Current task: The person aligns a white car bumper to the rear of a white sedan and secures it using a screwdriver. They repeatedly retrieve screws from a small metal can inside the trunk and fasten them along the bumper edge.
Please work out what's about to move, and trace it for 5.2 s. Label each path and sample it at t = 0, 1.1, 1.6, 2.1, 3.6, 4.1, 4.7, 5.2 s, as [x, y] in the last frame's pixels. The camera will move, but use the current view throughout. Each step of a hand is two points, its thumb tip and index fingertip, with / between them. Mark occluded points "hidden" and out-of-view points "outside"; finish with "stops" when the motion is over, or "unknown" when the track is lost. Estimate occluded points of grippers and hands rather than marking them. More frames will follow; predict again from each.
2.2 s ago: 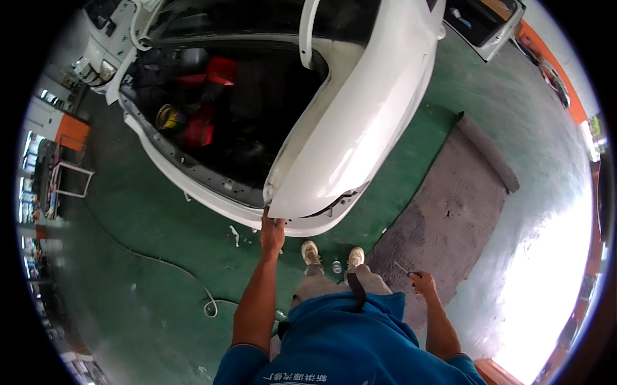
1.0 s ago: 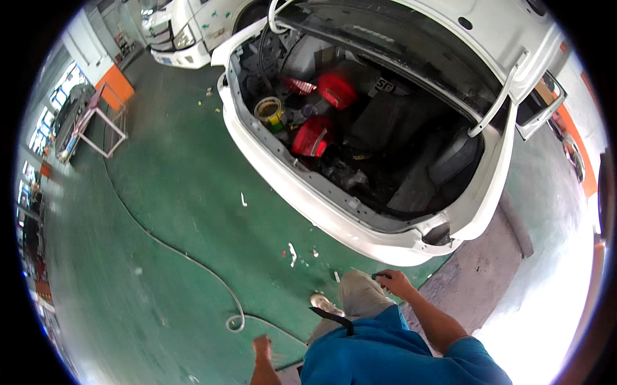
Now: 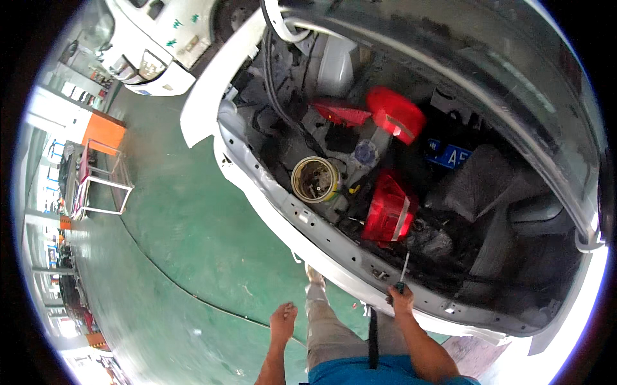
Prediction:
green-handled screwdriver: [402, 279] [418, 300] [419, 300] [417, 297] [418, 305] stops
left hand: [294, 309]/[291, 305] [317, 186]/[321, 185] [320, 185]/[317, 186] [303, 193]/[307, 188] [322, 174]/[326, 173] [318, 187]/[319, 187] [318, 183]/[321, 180] [324, 188]/[329, 181]
right hand: [390, 286]/[392, 289] [410, 299]/[410, 304] [411, 299]/[410, 303] [407, 298]/[406, 302] [412, 303]/[413, 305] stops

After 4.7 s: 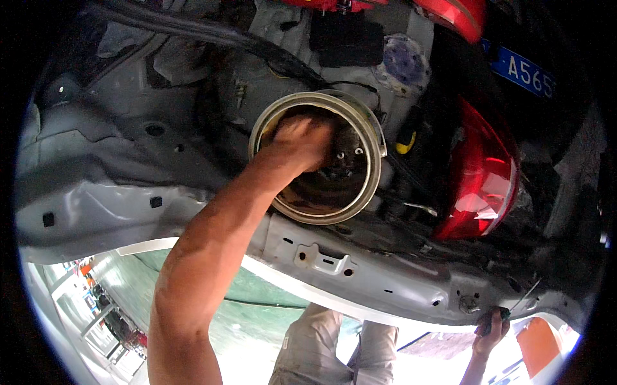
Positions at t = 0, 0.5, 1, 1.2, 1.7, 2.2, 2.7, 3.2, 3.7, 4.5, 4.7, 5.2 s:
washer-head screw: hidden hidden hidden hidden hidden hidden [344, 188] [328, 177] [335, 157] hidden hidden hidden
left hand: [324, 143]/[328, 133] [346, 156]/[351, 136] [345, 168]/[351, 153] [340, 160]/[348, 145] [333, 160]/[334, 157] [331, 150]/[330, 149] [333, 194]/[331, 188] [320, 189]/[318, 184] [328, 154]/[327, 137] [341, 249]/[343, 222] [356, 239]/[356, 205] [347, 179]/[332, 151]

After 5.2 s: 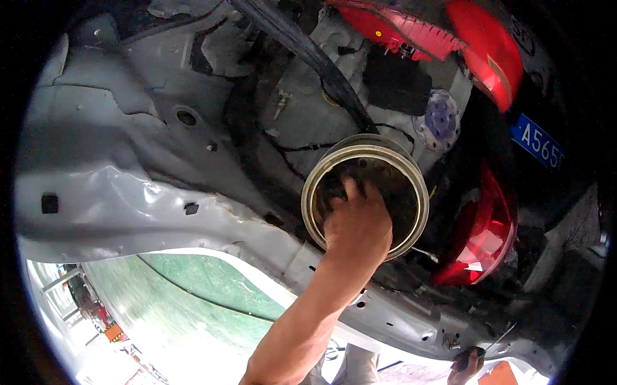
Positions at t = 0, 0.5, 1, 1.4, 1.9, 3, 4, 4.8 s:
left hand: [369, 217]/[360, 187] [401, 294]/[410, 263] [392, 330]/[401, 316] [389, 326]/[401, 310] [364, 271]/[380, 249] [301, 244]/[303, 226] [357, 211]/[357, 210] [371, 197]/[369, 201]

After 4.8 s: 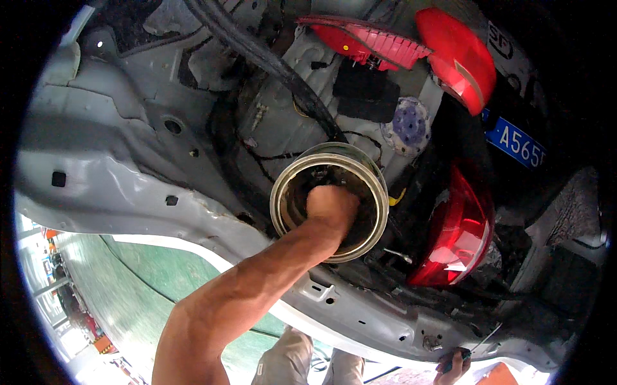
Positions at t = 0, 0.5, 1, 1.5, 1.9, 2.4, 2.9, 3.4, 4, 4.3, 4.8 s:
green-handled screwdriver: [468, 352] [467, 353] [468, 351] [467, 353] [466, 355] [464, 356] [463, 354] [462, 345] outside hidden hidden
small metal screw: hidden hidden hidden hidden [341, 218] [329, 211] [320, 232] [370, 352] hidden hidden hidden
left hand: [343, 201]/[342, 205] [280, 275]/[285, 261] [328, 195]/[328, 188] [337, 165]/[341, 159] [332, 222]/[337, 214] [305, 210]/[325, 207] [306, 219]/[330, 220] [353, 346]/[387, 343] unknown
right hand: [461, 350]/[454, 351] [461, 351]/[453, 354] [461, 351]/[455, 354] [459, 353]/[454, 354] [458, 354]/[453, 353] [457, 354]/[453, 352] [457, 353]/[453, 352] [451, 346]/[450, 344] outside unknown

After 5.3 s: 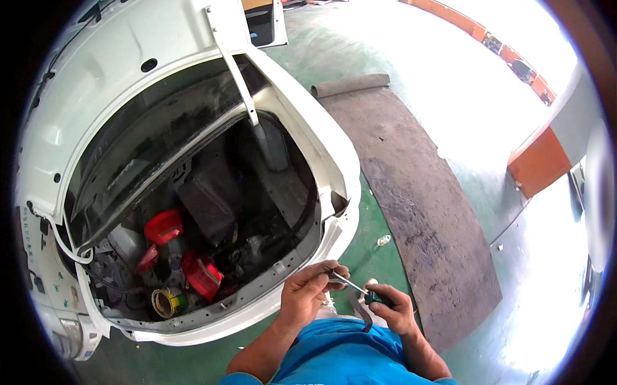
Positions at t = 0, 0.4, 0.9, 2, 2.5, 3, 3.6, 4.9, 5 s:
green-handled screwdriver: [365, 293] [355, 287] [291, 286] [267, 266] [277, 263] [261, 270] [262, 270] [282, 325] [323, 334]
small metal screw: [330, 270] [317, 281] [229, 326] [169, 328] hidden hidden hidden hidden hidden
left hand: [321, 276]/[334, 263] [306, 281]/[313, 272] [228, 327]/[228, 325] [168, 329]/[168, 329] [166, 312]/[164, 309] [178, 298]/[178, 299] [170, 303]/[170, 301] [261, 339]/[260, 335] [286, 339]/[286, 333]
right hand: [372, 305]/[368, 286] [366, 295]/[356, 283] [298, 295]/[296, 289] [265, 276]/[271, 266] [275, 274]/[284, 264] [256, 279]/[268, 269] [258, 280]/[268, 273] [289, 334]/[289, 322] [327, 344]/[327, 330]

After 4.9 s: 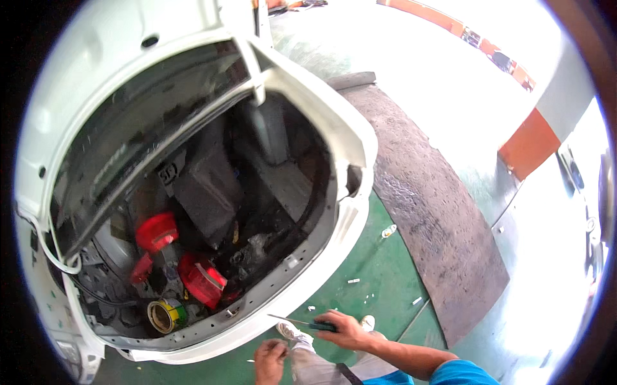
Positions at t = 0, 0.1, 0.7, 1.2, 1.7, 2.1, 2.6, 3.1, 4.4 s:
green-handled screwdriver: [309, 324] [360, 328] [451, 296] [449, 247] [438, 202] [416, 175] [394, 171] stops
small metal screw: hidden hidden [405, 289] [404, 243] [394, 220] [383, 205] hidden hidden hidden
left hand: [283, 346]/[281, 341] [314, 341]/[311, 335] [400, 295]/[402, 286] [400, 247]/[403, 240] [391, 222]/[391, 220] [382, 207]/[381, 205] [370, 198]/[371, 196] [370, 202]/[367, 200] [377, 201]/[370, 199]
right hand: [320, 335]/[317, 320] [366, 339]/[363, 323] [462, 306]/[459, 293] [462, 253]/[455, 245] [452, 205]/[443, 196] [430, 178]/[424, 167] [404, 179]/[398, 167] [395, 173]/[388, 163] [394, 176]/[386, 167]

